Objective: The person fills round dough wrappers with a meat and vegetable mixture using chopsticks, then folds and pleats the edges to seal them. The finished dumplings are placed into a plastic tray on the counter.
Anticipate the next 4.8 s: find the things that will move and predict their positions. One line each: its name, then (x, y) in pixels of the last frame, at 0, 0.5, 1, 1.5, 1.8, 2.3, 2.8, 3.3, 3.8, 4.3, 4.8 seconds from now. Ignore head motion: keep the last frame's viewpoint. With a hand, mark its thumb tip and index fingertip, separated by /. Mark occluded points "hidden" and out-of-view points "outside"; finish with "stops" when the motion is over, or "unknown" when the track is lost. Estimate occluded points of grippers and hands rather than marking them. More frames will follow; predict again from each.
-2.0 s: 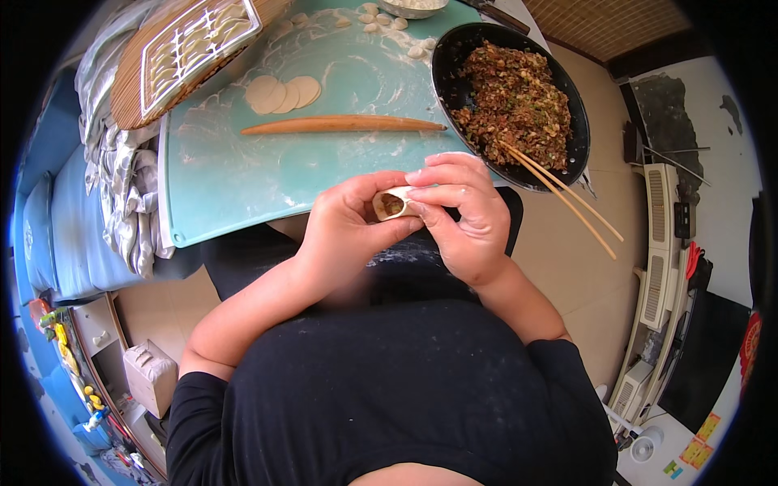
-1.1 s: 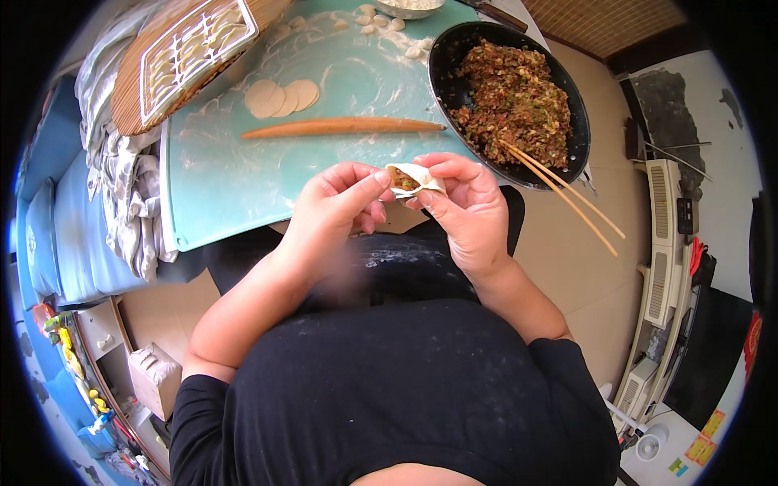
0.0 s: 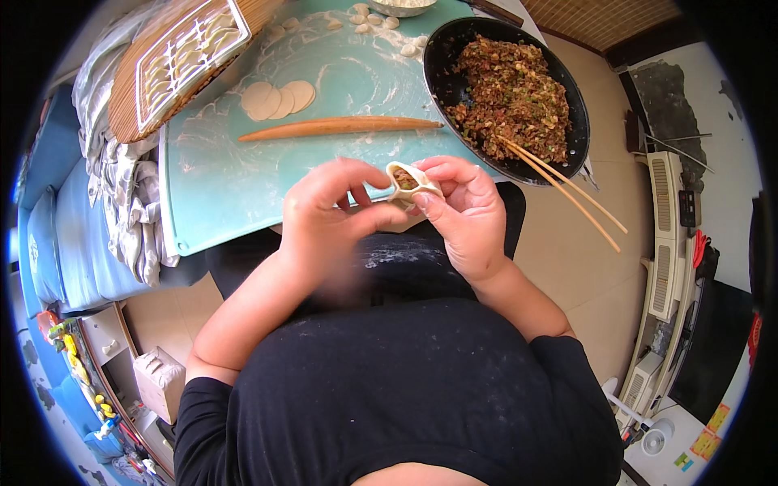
filled dumpling: (411, 182) (407, 190) (411, 186) (410, 189) (408, 190) (403, 190) (405, 193) (395, 200) (381, 208) (367, 213) (365, 217)
left hand: (386, 200)/(380, 184) (383, 188)/(384, 177) (395, 202)/(390, 188) (397, 200)/(396, 175) (391, 202)/(392, 187) (390, 199)/(393, 174) (397, 200)/(393, 172) (394, 207)/(403, 170) (376, 213)/(389, 184) (357, 200)/(381, 189) (355, 199)/(378, 195)
right hand: (419, 200)/(431, 173) (417, 202)/(423, 175) (412, 200)/(421, 175) (413, 204)/(417, 190) (410, 206)/(414, 193) (415, 202)/(416, 188) (412, 206)/(416, 195) (423, 195)/(430, 191) (393, 205)/(409, 209) (370, 189)/(397, 201) (369, 185)/(389, 196)

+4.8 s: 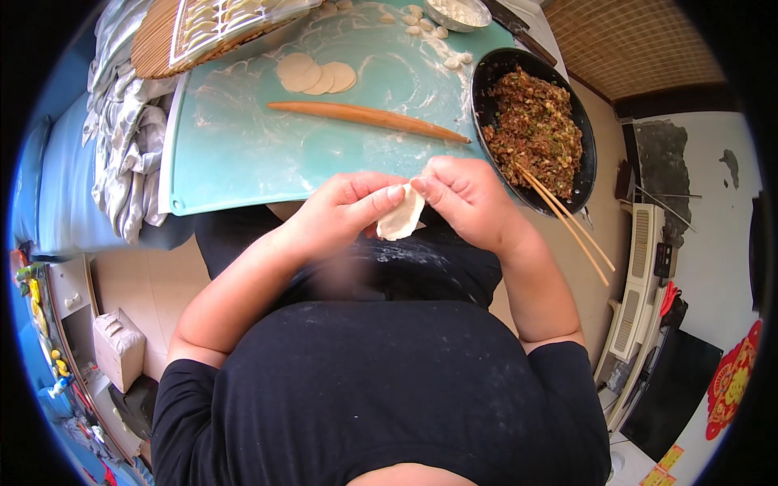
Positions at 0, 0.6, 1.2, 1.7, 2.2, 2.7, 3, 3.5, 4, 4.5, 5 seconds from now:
filled dumpling: (401, 211) (398, 191) (392, 182) (367, 150) outside outside outside stops
round dough wrapper: (298, 72) (298, 72) (298, 72) (298, 72) (298, 72) (298, 72) (298, 72) (297, 80) (280, 65) (348, 127) (411, 162)
pair of wooden chopsticks: (565, 220) (565, 220) (565, 220) (565, 220) (565, 220) (565, 220) (565, 220) (565, 220) (565, 220) (605, 198) (572, 191)
left hand: (401, 193)/(415, 194) (394, 186)/(403, 168) (395, 198)/(399, 159) (373, 163)/(372, 127) outside outside outside (288, 63)/(276, 62) (277, 59)/(267, 59) (345, 112)/(355, 107) (415, 151)/(421, 153)
right hand: (420, 182)/(430, 197) (414, 194)/(426, 205) (420, 191)/(428, 198) (415, 195)/(431, 199) (430, 170)/(431, 165) (421, 182)/(424, 179) (420, 183)/(422, 181) (435, 178)/(435, 180) (562, 239)/(575, 240) (615, 188)/(602, 182) (580, 179)/(567, 176)

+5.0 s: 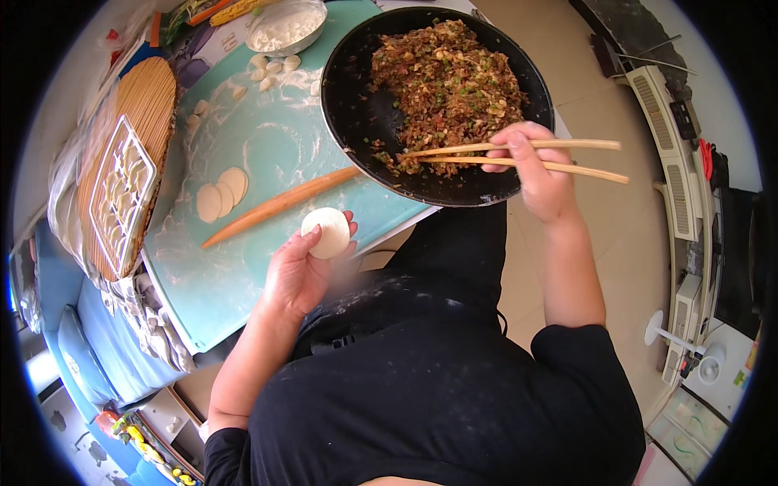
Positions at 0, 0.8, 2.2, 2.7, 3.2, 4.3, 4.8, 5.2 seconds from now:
round dough wrapper: (325, 232) (357, 220) (343, 200) (341, 236) (336, 244) (342, 248) (350, 256) (342, 258)
pair of wooden chopsticks: (515, 153) (507, 159) (428, 290) (490, 196) (509, 200) (484, 201) (473, 218) (467, 216)
left hand: (317, 225)/(334, 211) (348, 207)/(368, 202) (344, 194)/(350, 175) (295, 217)/(351, 205) (309, 231)/(346, 213) (321, 239)/(351, 212) (323, 244)/(356, 221) (313, 245)/(349, 225)
right hand: (515, 134)/(497, 138) (505, 144)/(487, 146) (422, 307)/(423, 284) (606, 187)/(560, 187) (626, 209)/(586, 204) (579, 164)/(543, 179) (557, 163)/(522, 184) (556, 162)/(519, 180)

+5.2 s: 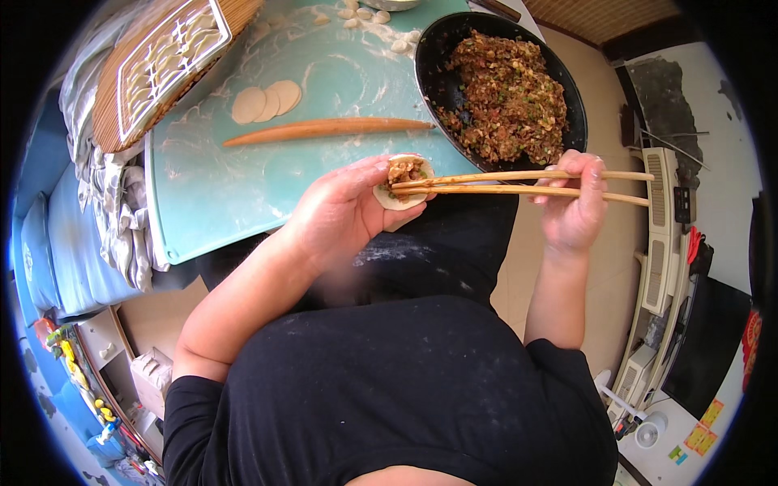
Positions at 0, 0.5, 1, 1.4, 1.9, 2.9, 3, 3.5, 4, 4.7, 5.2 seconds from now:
round dough wrapper: (404, 181) (396, 175) (392, 173) (393, 176) (380, 168) (367, 165) (372, 163) (362, 178) (348, 193) (350, 208) (351, 226)
pair of wooden chopsticks: (521, 183) (524, 173) (520, 178) (520, 178) (552, 178) (531, 157) stops
left hand: (380, 159)/(413, 159) (382, 163)/(410, 147) (378, 160)/(407, 149) (388, 173)/(407, 152) (379, 168)/(395, 146) (383, 174)/(379, 143) (384, 169)/(380, 142) (333, 149)/(376, 153) (321, 168)/(364, 165) (348, 205)/(367, 177) (371, 246)/(364, 181)
right hand: (600, 165)/(571, 168) (607, 176)/(580, 174) (599, 179)/(573, 178) (604, 175)/(577, 174) (569, 173)/(562, 182) (425, 187)/(392, 178) (433, 181)/(401, 175) (502, 120)/(511, 113) (384, 223)/(368, 215) (369, 221)/(373, 213) (371, 233)/(372, 208)

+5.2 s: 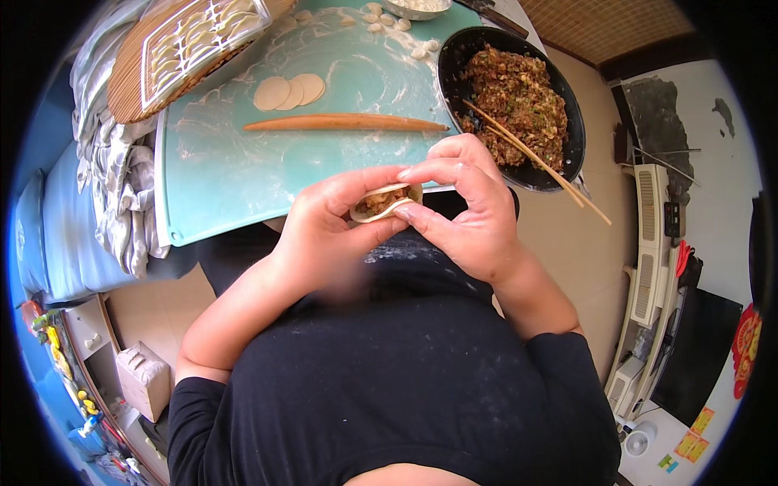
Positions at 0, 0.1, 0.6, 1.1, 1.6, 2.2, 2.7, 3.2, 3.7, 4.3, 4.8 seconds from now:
round dough wrapper: (385, 202) (386, 205) (386, 214) (384, 196) (378, 187) (375, 185) (369, 187) (369, 185) (369, 187) (371, 198) (376, 200)
left hand: (401, 224)/(399, 163) (403, 225)/(398, 157) (400, 233)/(407, 161) (391, 223)/(392, 170) (385, 218)/(380, 162) (382, 214)/(377, 162) (380, 207)/(373, 162) (384, 204)/(373, 157) (389, 205)/(378, 160) (389, 212)/(376, 169) (397, 217)/(388, 175)
right hand: (405, 209)/(411, 183) (406, 214)/(407, 183) (416, 215)/(415, 201) (440, 193)/(437, 174) (420, 198)/(423, 178) (409, 202)/(412, 181) (403, 192)/(409, 182) (394, 195)/(395, 166) (400, 185)/(405, 177) (393, 202)/(385, 174) (396, 203)/(397, 191)

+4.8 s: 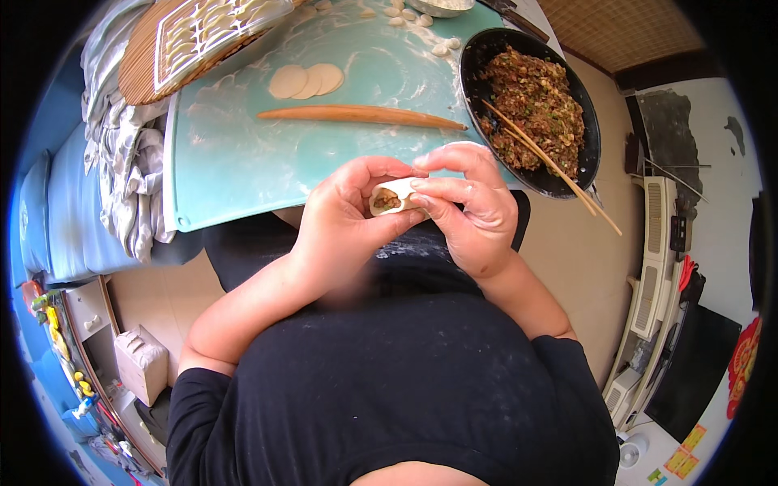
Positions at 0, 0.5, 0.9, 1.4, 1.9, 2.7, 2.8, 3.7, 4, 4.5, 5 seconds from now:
round dough wrapper: (395, 197) (401, 189) (415, 173) (418, 174) (420, 177) stops
left hand: (416, 215)/(409, 172) (412, 212)/(405, 171) (378, 172)/(385, 163) (402, 195)/(398, 177) (388, 188)/(391, 170) (404, 203)/(402, 178) (403, 202)/(401, 179) (400, 190)/(408, 177) (400, 186)/(408, 172) (402, 190)/(407, 172) (409, 189)/(408, 159)
right hand: (416, 201)/(419, 189) (425, 197)/(420, 172) (430, 194)/(434, 166) (424, 193)/(434, 168) (425, 199)/(434, 170) (425, 192)/(426, 165) (423, 194)/(427, 168) (423, 198)/(428, 183) (423, 192)/(429, 183) (425, 191)/(428, 180) (427, 194)/(434, 181)

